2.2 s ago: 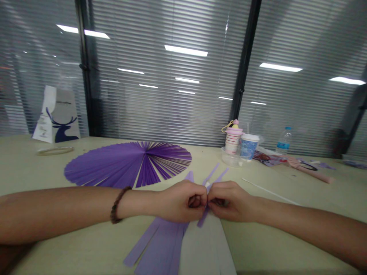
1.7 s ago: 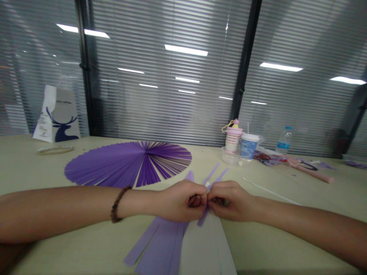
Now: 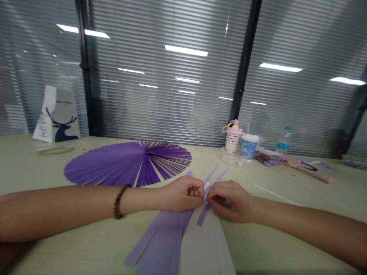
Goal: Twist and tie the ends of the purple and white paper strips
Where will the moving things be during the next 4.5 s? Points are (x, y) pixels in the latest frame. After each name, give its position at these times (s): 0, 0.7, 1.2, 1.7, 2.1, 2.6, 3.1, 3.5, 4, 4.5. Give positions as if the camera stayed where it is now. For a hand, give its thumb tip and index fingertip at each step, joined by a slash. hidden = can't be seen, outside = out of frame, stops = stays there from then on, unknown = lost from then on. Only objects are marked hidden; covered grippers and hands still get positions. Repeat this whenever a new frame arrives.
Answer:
left hand: (202, 204)/(201, 204) (205, 202)/(197, 209) stops

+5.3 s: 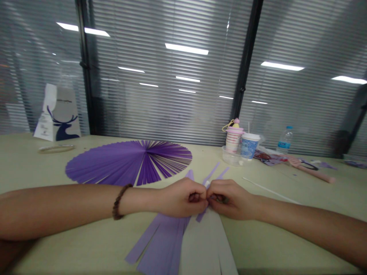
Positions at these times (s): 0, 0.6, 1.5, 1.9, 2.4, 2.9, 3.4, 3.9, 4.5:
light purple paper strip: (207, 201) (206, 198) (206, 196) (205, 194) (206, 189) (205, 185) (204, 180) (201, 175) (199, 220)
left hand: (205, 206)/(196, 210) (203, 197)/(199, 202) (203, 192)/(203, 196) (202, 188)/(201, 192) (194, 185)/(201, 181) (195, 185)/(201, 182) (203, 179)/(201, 180) (193, 168)/(188, 169) (202, 176)/(202, 174)
right hand: (214, 204)/(209, 204) (212, 200)/(207, 200) (213, 198)/(210, 200) (213, 195)/(212, 197) (216, 190)/(206, 185) (213, 186)/(209, 187) (211, 186)/(209, 187) (214, 181)/(209, 181) (216, 180)/(210, 187)

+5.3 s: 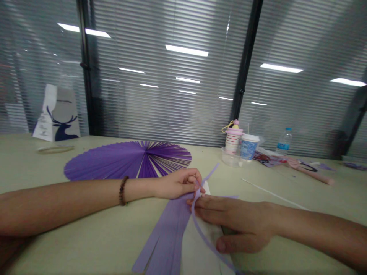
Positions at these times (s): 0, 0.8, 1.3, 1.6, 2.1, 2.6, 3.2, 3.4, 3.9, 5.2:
light purple paper strip: (198, 227) (193, 227) (195, 227) (194, 227) (207, 223) (219, 221) (233, 225) (234, 226) (237, 229) (242, 233)
left hand: (203, 188)/(201, 187) (202, 187)/(200, 185) (202, 188)/(200, 186) (203, 187)/(201, 187) (203, 179)/(199, 178) (207, 189)/(204, 191) (207, 187)/(206, 195) (208, 192)/(206, 196) (209, 196)/(207, 200) (208, 193)/(206, 198)
right hand: (223, 254)/(194, 216) (235, 244)/(214, 237) unknown

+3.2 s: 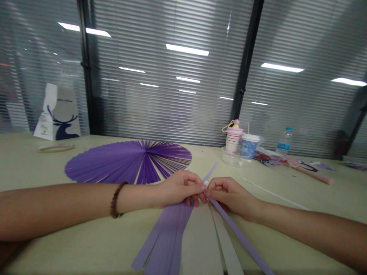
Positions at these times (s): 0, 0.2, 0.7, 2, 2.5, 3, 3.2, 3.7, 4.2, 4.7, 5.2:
light purple paper strip: (234, 227) (235, 228) (238, 231) (244, 235) (243, 230) (249, 227) (249, 227) (255, 231) (252, 230) (250, 231) (255, 232)
left hand: (207, 188)/(206, 196) (208, 193)/(207, 197) (209, 197)/(208, 200) (208, 194)/(206, 199) (209, 196)/(205, 198) (209, 194)/(205, 200) stops
right hand: (206, 193)/(209, 198) (206, 193)/(209, 198) (206, 198)/(209, 201) (207, 197)/(207, 199) (207, 198)/(210, 199) (208, 200)/(207, 199) (208, 200)/(208, 199) (208, 198)/(208, 198) (207, 199)/(209, 199) (208, 196)/(209, 199) (208, 195)/(208, 197)

